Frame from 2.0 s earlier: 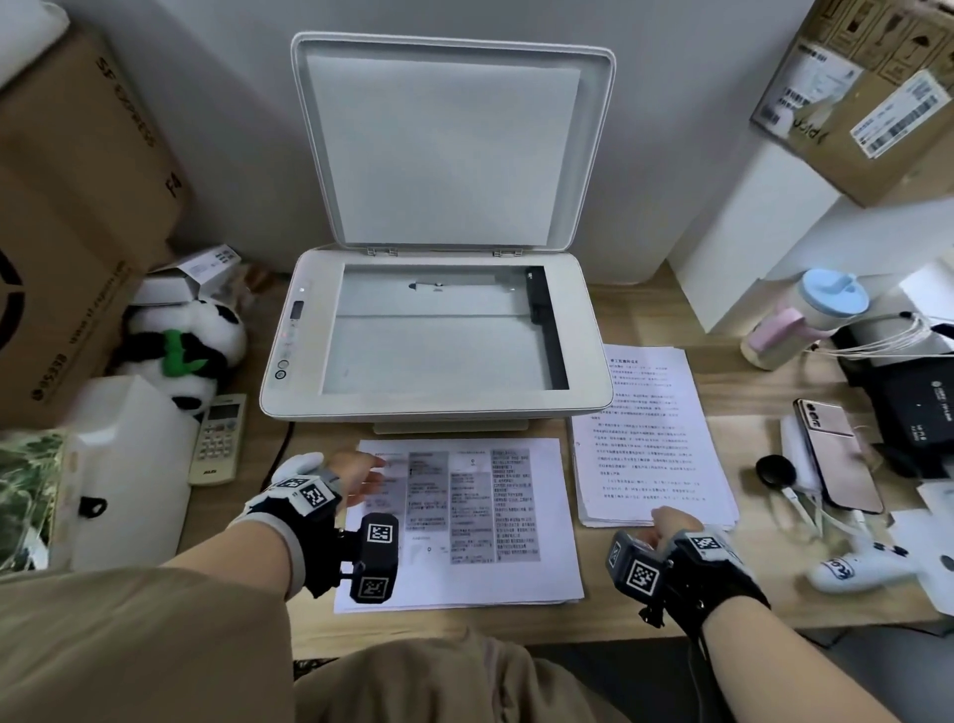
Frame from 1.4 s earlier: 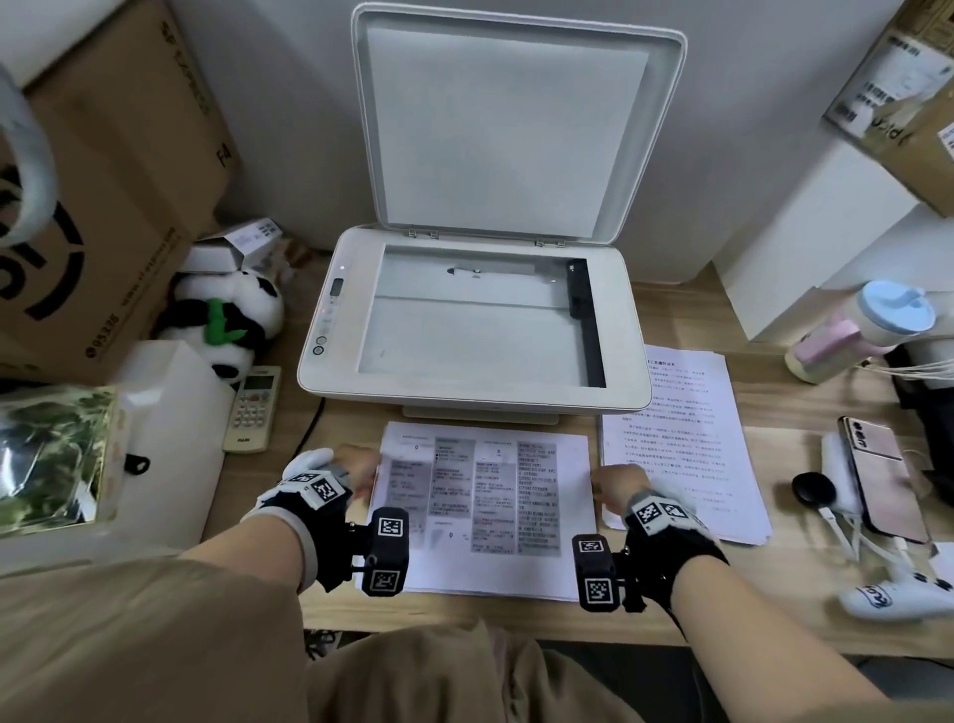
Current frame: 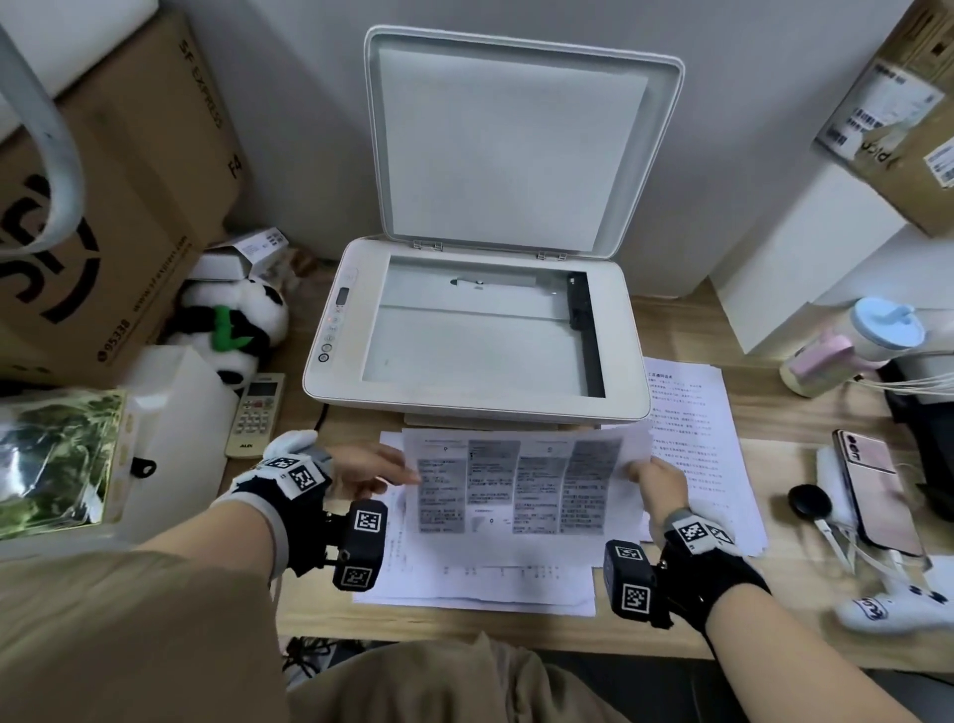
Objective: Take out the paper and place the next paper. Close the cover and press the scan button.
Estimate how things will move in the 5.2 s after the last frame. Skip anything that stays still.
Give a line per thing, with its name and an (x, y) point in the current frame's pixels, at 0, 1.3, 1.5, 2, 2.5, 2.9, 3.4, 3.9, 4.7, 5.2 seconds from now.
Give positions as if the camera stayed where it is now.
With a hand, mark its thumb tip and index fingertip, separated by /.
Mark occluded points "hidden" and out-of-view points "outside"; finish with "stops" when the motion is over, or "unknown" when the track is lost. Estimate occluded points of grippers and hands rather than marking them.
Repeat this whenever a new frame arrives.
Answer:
white HP scanner lid: (516, 145) (516, 145) (516, 145) (516, 145) (516, 145) (516, 145) (516, 146) (499, 271) (491, 327) (491, 327)
sheet with gray table blocks: (522, 492) (484, 324) (483, 322) (487, 324) (486, 323) (486, 328) (486, 328) (486, 328) hidden hidden
left hand: (422, 484)/(420, 474) (378, 333)/(391, 318) (382, 336)/(393, 322) (424, 346)/(412, 310) (424, 344)/(412, 310) (413, 267)/(392, 250) (378, 167)/(389, 148) (328, 222)/(354, 244) (346, 307)/(357, 319) (335, 320)/(335, 336)
right hand: (628, 474)/(627, 474) (586, 355)/(580, 342) (581, 359)/(576, 345) (559, 358)/(575, 326) (557, 354)/(573, 324) (600, 318)/(597, 304) (613, 310)/(606, 297) (685, 297)/(649, 305) (643, 339)/(642, 351) (649, 354)/(636, 363)

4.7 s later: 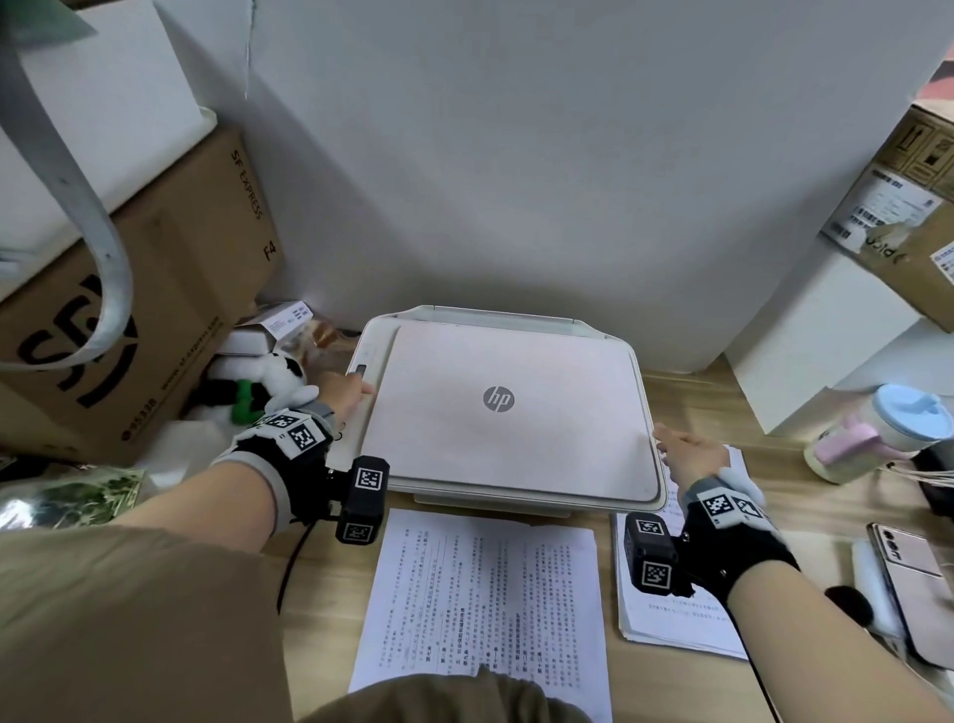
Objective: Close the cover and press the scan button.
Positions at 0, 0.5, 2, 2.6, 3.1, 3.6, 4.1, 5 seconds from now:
left hand: (361, 384)/(371, 395) (350, 396)/(349, 410) (313, 435)/(324, 420) (317, 440)/(325, 424) (312, 438)/(322, 421) (315, 438)/(325, 421) (314, 437)/(322, 419) (364, 404)/(366, 407)
right hand: (657, 423)/(656, 435) (664, 437)/(651, 446) (667, 474)/(656, 455) (669, 474)/(657, 455) (668, 474)/(657, 454) (670, 475)/(659, 456) (665, 476)/(654, 456) (681, 464)/(674, 445)

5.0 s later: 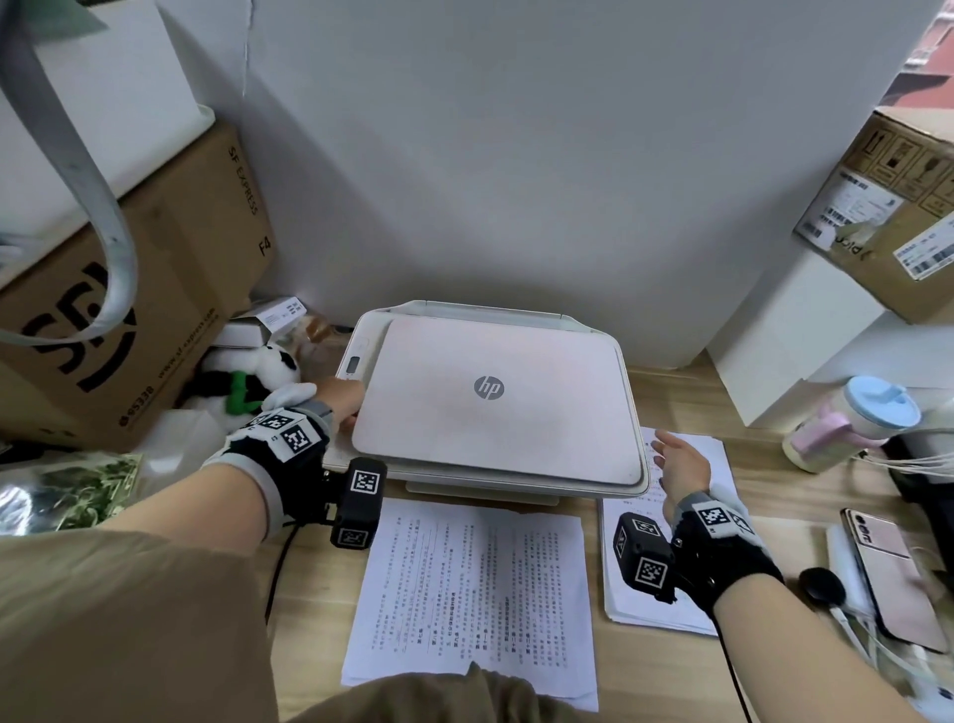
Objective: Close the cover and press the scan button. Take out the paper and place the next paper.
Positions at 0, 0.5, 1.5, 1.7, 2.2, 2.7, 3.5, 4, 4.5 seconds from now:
white HP scanner lid: (493, 392) (519, 271) (517, 237) stops
sheet with gray table blocks: hidden (489, 397) (486, 392) (492, 394) (516, 352) (497, 424) (672, 363) (696, 493) (682, 527)
left hand: (358, 394)/(360, 396) (361, 246)/(381, 237) (390, 354)/(390, 353) (395, 367)/(398, 365) (409, 352)/(415, 349) (396, 417)/(406, 387) (464, 433)/(471, 460) (438, 515)/(446, 530) (398, 514)/(403, 520)
right hand: (664, 451)/(657, 435) (630, 403)/(622, 387) (567, 409)/(579, 398) (573, 393)/(591, 385) (618, 372)/(615, 364) (617, 427)/(601, 413) (689, 468)/(705, 484) (694, 574)/(680, 580) (677, 605)/(674, 607)

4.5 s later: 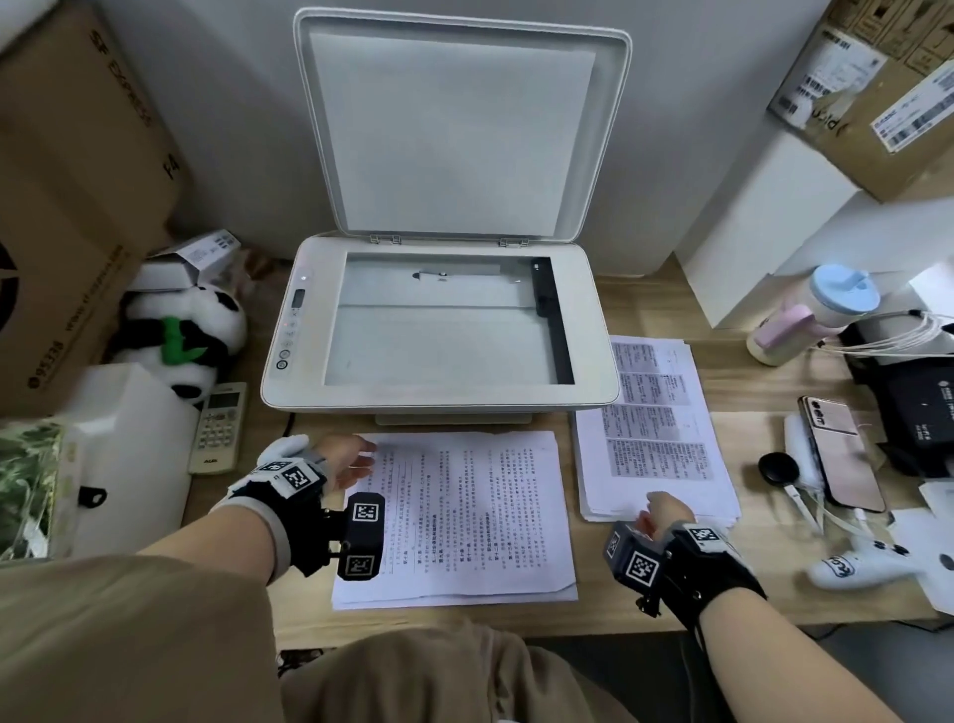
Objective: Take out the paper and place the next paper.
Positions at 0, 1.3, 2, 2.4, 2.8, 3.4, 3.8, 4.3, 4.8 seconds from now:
creased sheet of dense text: (459, 514) (462, 506) (508, 478) (499, 342) (456, 267) (451, 319) stops
left hand: (371, 447)/(376, 453) (361, 472)/(343, 481) (400, 469)/(385, 472) (367, 308)/(369, 311) (330, 247)/(339, 263) (332, 341)/(339, 323) (379, 346)/(365, 311) (380, 343)/(366, 309) (365, 249)/(347, 231)
right hand: (648, 500)/(645, 502) (562, 464)/(565, 472) (603, 443)/(603, 445) (616, 317)/(614, 327) (589, 281)/(572, 281) (559, 339)/(547, 332) (526, 350)/(533, 323) (527, 347)/(538, 314) (565, 294)/(564, 280)

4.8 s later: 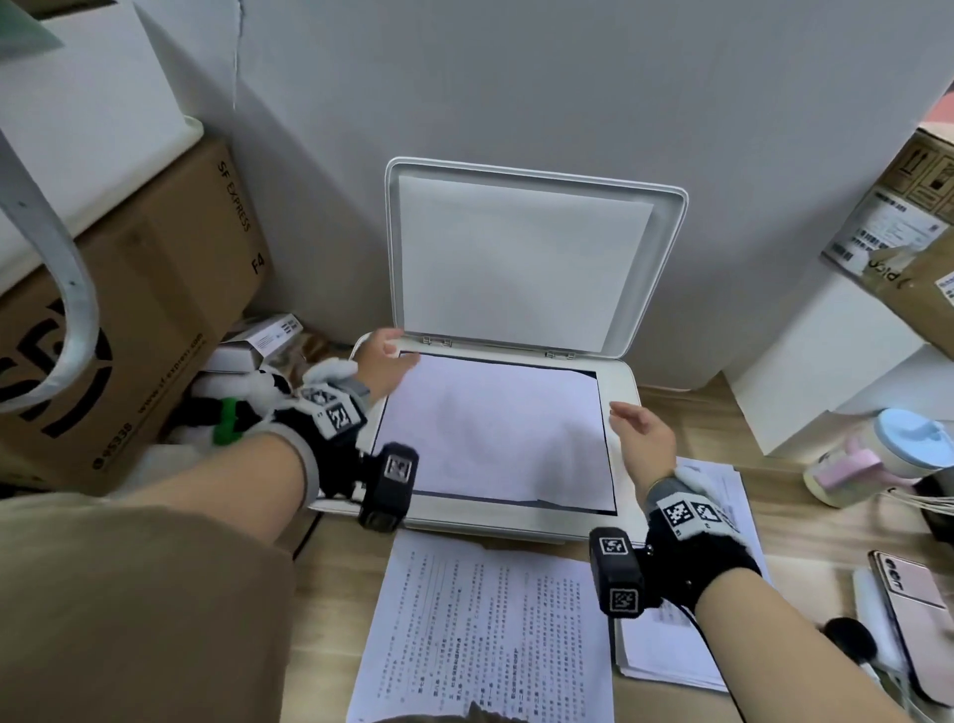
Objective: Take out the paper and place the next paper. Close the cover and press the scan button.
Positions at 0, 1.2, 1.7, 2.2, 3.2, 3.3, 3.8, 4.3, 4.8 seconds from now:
white HP scanner lid: (528, 259) (501, 409) (498, 431) stops
left hand: (417, 357)/(403, 336) (369, 396)/(364, 399) (356, 426)/(358, 429) (339, 412)/(330, 418) (307, 457)/(314, 451) (306, 458)/(310, 449) stops
right hand: (610, 420)/(609, 404) (652, 437)/(642, 441) (649, 463)/(645, 457) (657, 472)/(647, 471) (658, 502)/(657, 488) (658, 505)/(660, 490) stops

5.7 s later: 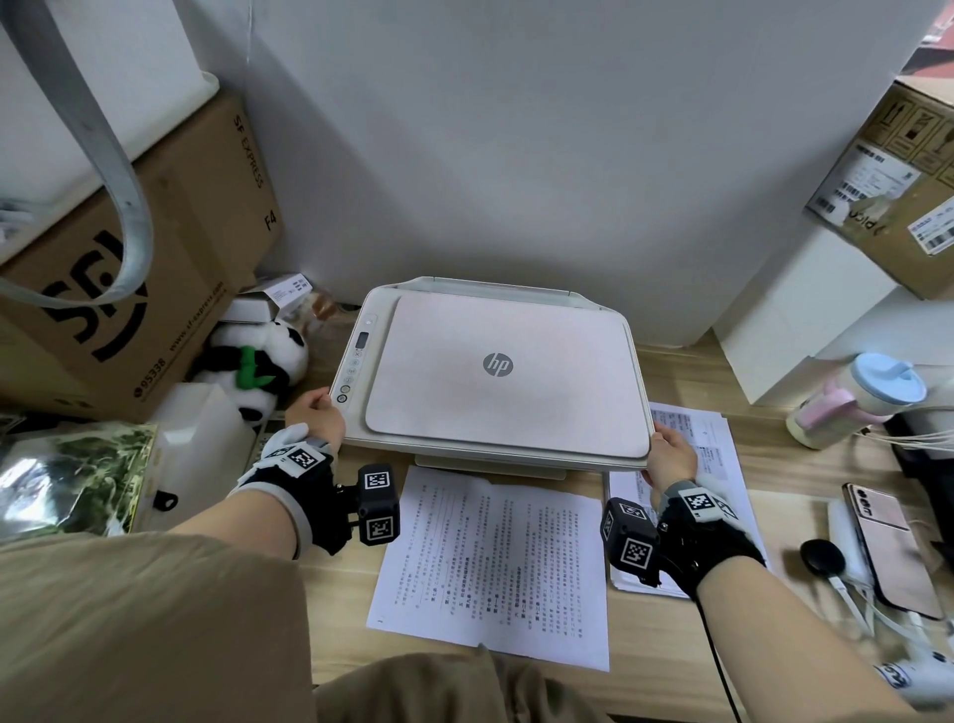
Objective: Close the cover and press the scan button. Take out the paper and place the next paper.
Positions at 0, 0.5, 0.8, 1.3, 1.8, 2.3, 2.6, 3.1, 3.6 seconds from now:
white HP scanner lid: (502, 371) (502, 371) (502, 371) (502, 371) (506, 353) (529, 219) (530, 211) stops
creased sheet of dense text: hidden hidden hidden hidden (496, 421) (496, 421) (498, 368) (508, 359) (525, 341)
left hand: (320, 400)/(328, 390) (321, 400)/(328, 389) (320, 399)/(327, 389) (333, 381)/(339, 369) (375, 339)/(377, 350) (402, 195)/(409, 174) (416, 203)/(402, 161) (391, 297)/(391, 284) (402, 311)/(427, 325)
right hand: (655, 439)/(649, 424) (653, 438)/(649, 424) (652, 438)/(647, 424) (665, 427)/(659, 414) (679, 412)/(667, 394) (599, 372)/(603, 364) (570, 380)/(591, 360) (589, 372)/(582, 372) (615, 348)/(620, 337)

